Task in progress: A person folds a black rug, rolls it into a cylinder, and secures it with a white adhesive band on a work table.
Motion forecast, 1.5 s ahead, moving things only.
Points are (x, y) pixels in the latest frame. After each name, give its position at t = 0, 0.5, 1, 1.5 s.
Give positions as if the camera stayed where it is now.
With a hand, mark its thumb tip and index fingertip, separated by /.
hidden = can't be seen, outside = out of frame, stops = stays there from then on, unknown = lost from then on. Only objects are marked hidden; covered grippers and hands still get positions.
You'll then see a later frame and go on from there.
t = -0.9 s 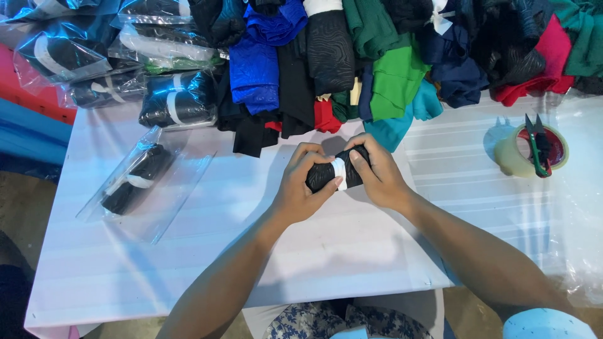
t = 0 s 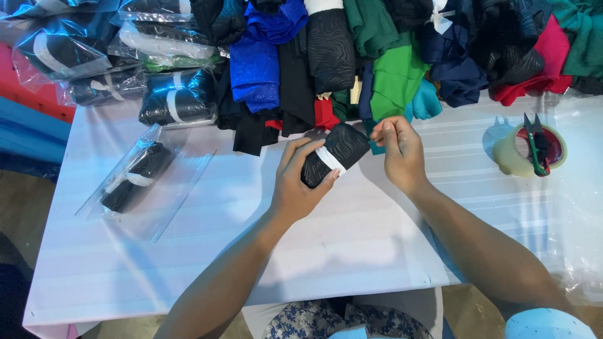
rolled black fabric with white band: (334, 156) (342, 176) (344, 181) (335, 171)
left hand: (334, 168)/(323, 139) (325, 169)/(314, 140) (331, 168)/(324, 152) (306, 151)/(306, 159)
right hand: (388, 124)/(375, 131) (351, 159)/(341, 150) (357, 155)/(337, 156) (334, 195)/(336, 154)

